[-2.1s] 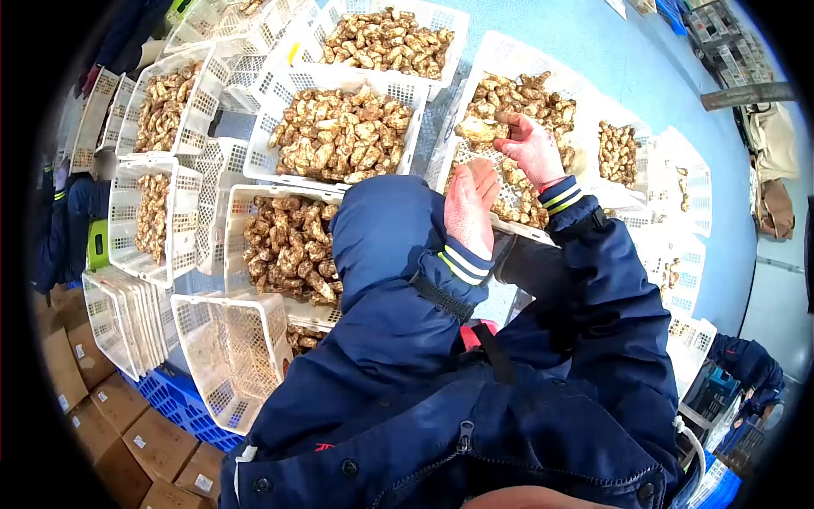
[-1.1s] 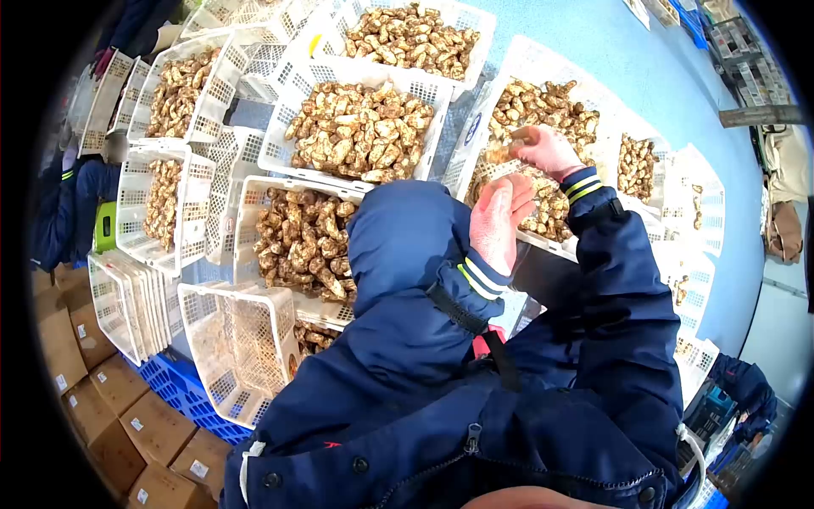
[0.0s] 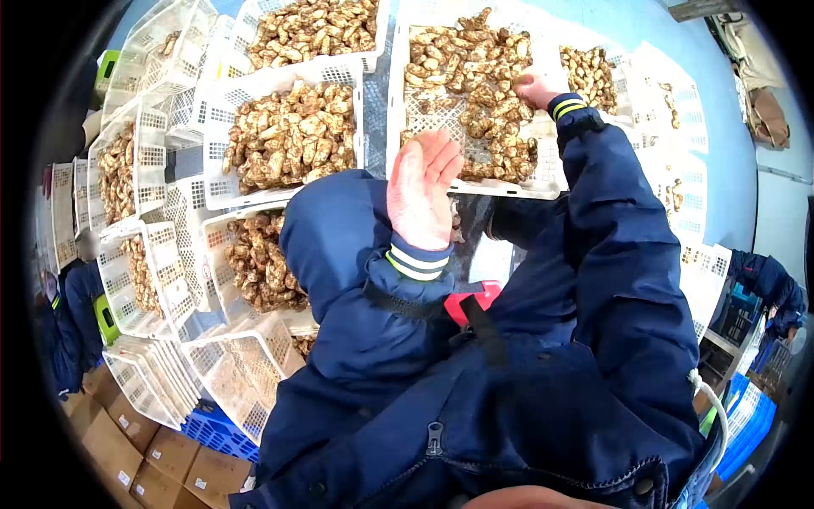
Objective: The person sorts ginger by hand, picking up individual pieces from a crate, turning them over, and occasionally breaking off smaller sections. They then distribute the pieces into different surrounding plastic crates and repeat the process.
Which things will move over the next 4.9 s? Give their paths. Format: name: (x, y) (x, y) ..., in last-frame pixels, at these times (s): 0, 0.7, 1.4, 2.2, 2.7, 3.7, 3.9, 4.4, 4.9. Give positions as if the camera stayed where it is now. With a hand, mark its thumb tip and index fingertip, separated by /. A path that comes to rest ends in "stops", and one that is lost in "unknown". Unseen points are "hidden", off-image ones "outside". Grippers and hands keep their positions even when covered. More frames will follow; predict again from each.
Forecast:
thick brown ginger piece: hidden (472, 119) (523, 91) (556, 94) hidden hidden hidden hidden hidden
knobby ginger piece with pale end: hidden hidden hidden hidden hidden (483, 123) (495, 120) (467, 111) (487, 112)
left hand: (407, 146)/(429, 130) (414, 138)/(435, 125) (439, 141)/(456, 131) (431, 140)/(449, 127) (409, 141)/(429, 126) (458, 150)/(479, 140) (458, 144)/(479, 135) (467, 153)/(456, 129) (463, 144)/(459, 130)
right hand: (512, 84)/(512, 81) (485, 122)/(478, 115) (554, 105)/(529, 75) (574, 108)/(553, 82) (463, 59)/(465, 44) (508, 127)/(484, 81) (521, 126)/(490, 78) (511, 127)/(481, 78) (511, 106)/(504, 107)

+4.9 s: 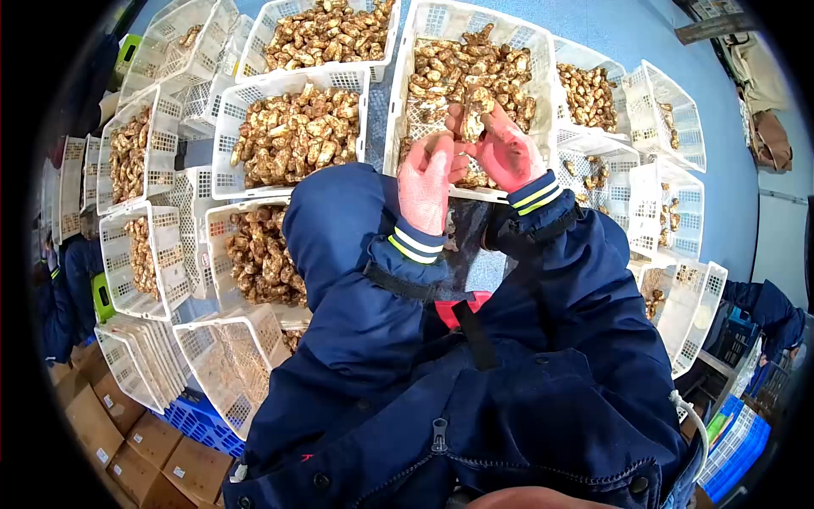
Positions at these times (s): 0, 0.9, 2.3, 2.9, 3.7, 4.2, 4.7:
knobby ginger piece with pale end: (474, 115) (451, 142) hidden (457, 121) (512, 133) (447, 16) hidden
left hand: (451, 142)/(449, 130) (433, 142)/(443, 134) (427, 141)/(448, 138) (442, 143)/(454, 137) (452, 151)/(455, 138) (456, 149)/(465, 141) (454, 139)/(470, 138)
right hand: (498, 110)/(491, 111) (461, 152)/(467, 140) (465, 166)/(458, 151) (507, 154)/(505, 127) (527, 141)/(507, 100) (479, 37)/(480, 26) (479, 62)/(470, 56)

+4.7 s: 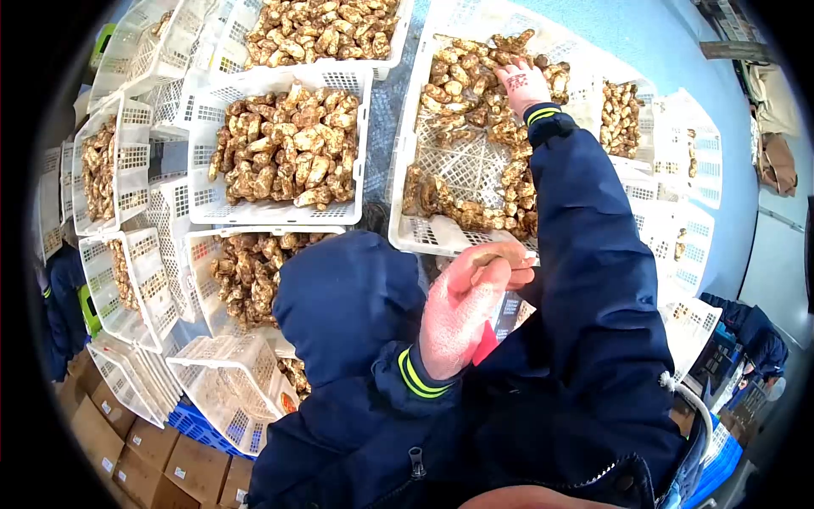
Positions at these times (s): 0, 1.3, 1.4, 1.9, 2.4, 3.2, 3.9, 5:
ginger piece with white tapered end: hidden hidden hidden hidden (523, 108) (526, 149) (589, 160) (540, 251)
left hand: (496, 262)/(515, 250) (497, 270)/(514, 255) (502, 274)/(519, 258) (510, 266)/(526, 253) (511, 273)/(525, 257) (506, 270)/(519, 254) (511, 265)/(519, 249) (497, 259)/(521, 243)
right hand: (510, 77)/(500, 66) (580, 118)/(556, 112) (566, 110)/(548, 109) (503, 95)/(504, 86) (555, 119)/(526, 73) (537, 161)/(524, 113) (612, 152)/(590, 128) (575, 282)/(534, 177)

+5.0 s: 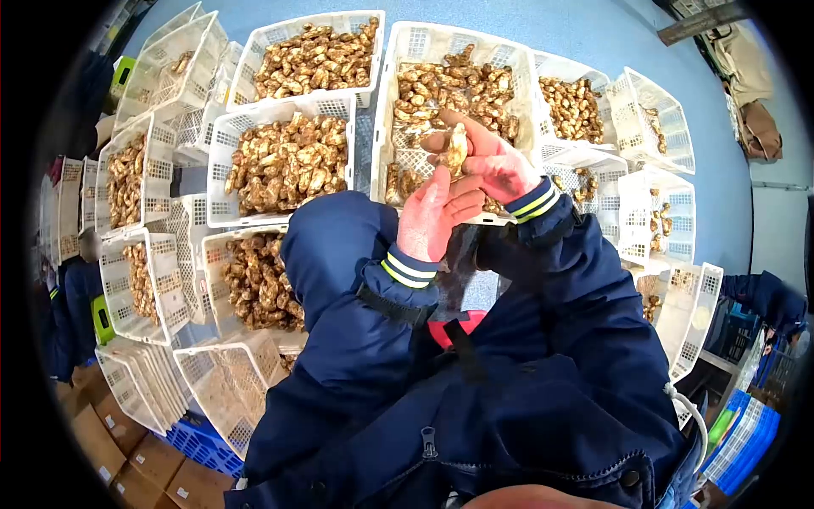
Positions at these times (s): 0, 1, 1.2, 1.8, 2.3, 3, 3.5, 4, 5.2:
ginger piece with white tapered end: (457, 149) (445, 166) (459, 152) (468, 159) (662, 223) hidden hidden hidden hidden
left hand: (435, 171)/(459, 168) (442, 183)/(423, 147) (446, 180)/(428, 147) (449, 183)/(443, 157) (440, 189)/(447, 174) (449, 178)/(460, 174) (451, 181)/(462, 175) (455, 180)/(467, 176) (449, 176)/(464, 174)
right hand: (481, 155)/(446, 109) (470, 159)/(458, 130) (469, 164)/(467, 123) (487, 162)/(482, 130) (671, 223)/(670, 216) (448, 71)/(443, 63) (444, 86)/(450, 83) (447, 84)/(447, 74) (451, 115)/(447, 110)

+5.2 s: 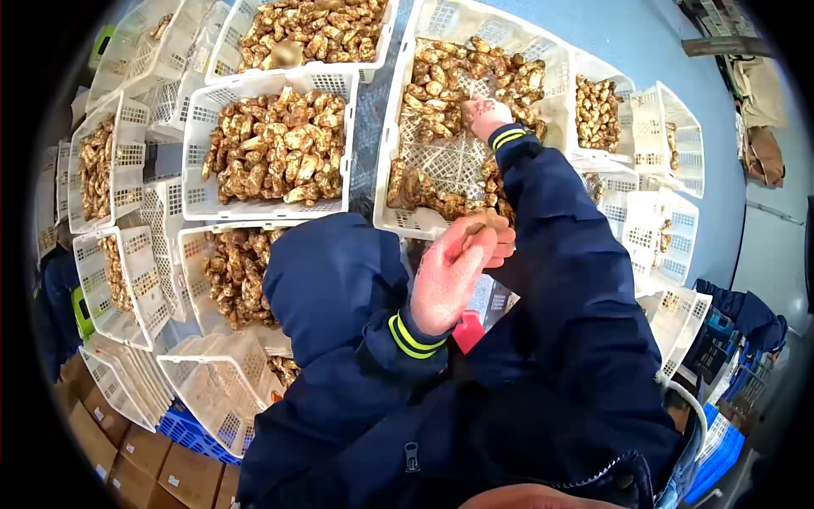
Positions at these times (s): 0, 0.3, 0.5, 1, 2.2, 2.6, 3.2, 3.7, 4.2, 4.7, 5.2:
stubby ginger piece with white tip: (467, 112) (476, 109) (479, 112) (488, 122) hidden hidden hidden hidden hidden hidden hidden
short mottled ginger piece: hidden hidden hidden hidden hidden hidden hidden (476, 80) (585, 117) (625, 173) hidden
left hand: (488, 230)/(502, 219) (489, 234)/(502, 223) (491, 238)/(504, 225) (491, 233)/(502, 221) (496, 233)/(507, 223) (494, 237)/(506, 225) (496, 242)/(511, 231) (501, 240)/(514, 230) (486, 233)/(496, 221) (495, 238)/(505, 225) (484, 223)/(498, 213)
right hand: (472, 109)/(467, 102) (489, 100)/(482, 87) (506, 109)/(485, 79) (507, 123)/(488, 89) (475, 106)/(474, 91) (508, 108)/(485, 84) (532, 83)/(528, 73) (494, 74)/(484, 65) (595, 132)/(583, 93) (622, 179)/(613, 171) (496, 93)/(491, 77)

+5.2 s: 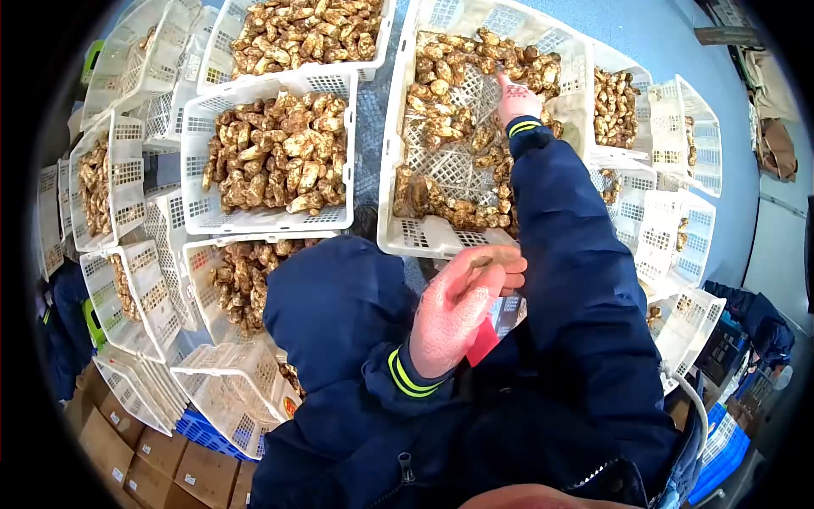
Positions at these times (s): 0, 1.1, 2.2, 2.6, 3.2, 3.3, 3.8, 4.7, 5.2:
large pale mottled ginger piece: hidden (535, 264) (524, 244) (550, 257) hidden hidden hidden hidden hidden
oblong tan ginger piece: hidden hidden hidden hidden hidden hidden (538, 84) (527, 105) (562, 225)
left hand: (493, 265)/(510, 249) (526, 289)/(508, 249) (503, 277)/(491, 240) (500, 276)/(500, 243) (514, 274)/(516, 248) (517, 276)/(519, 252) (520, 282)/(528, 267) (524, 294)/(532, 271) (514, 284)/(521, 260)
right hand: (508, 90)/(502, 73) (570, 291)/(555, 214) (574, 288)/(544, 200) (590, 279)/(560, 203) (707, 176)/(695, 163) (691, 160)/(678, 148) (535, 87)/(538, 83) (552, 86)/(528, 77) (593, 237)/(555, 161)

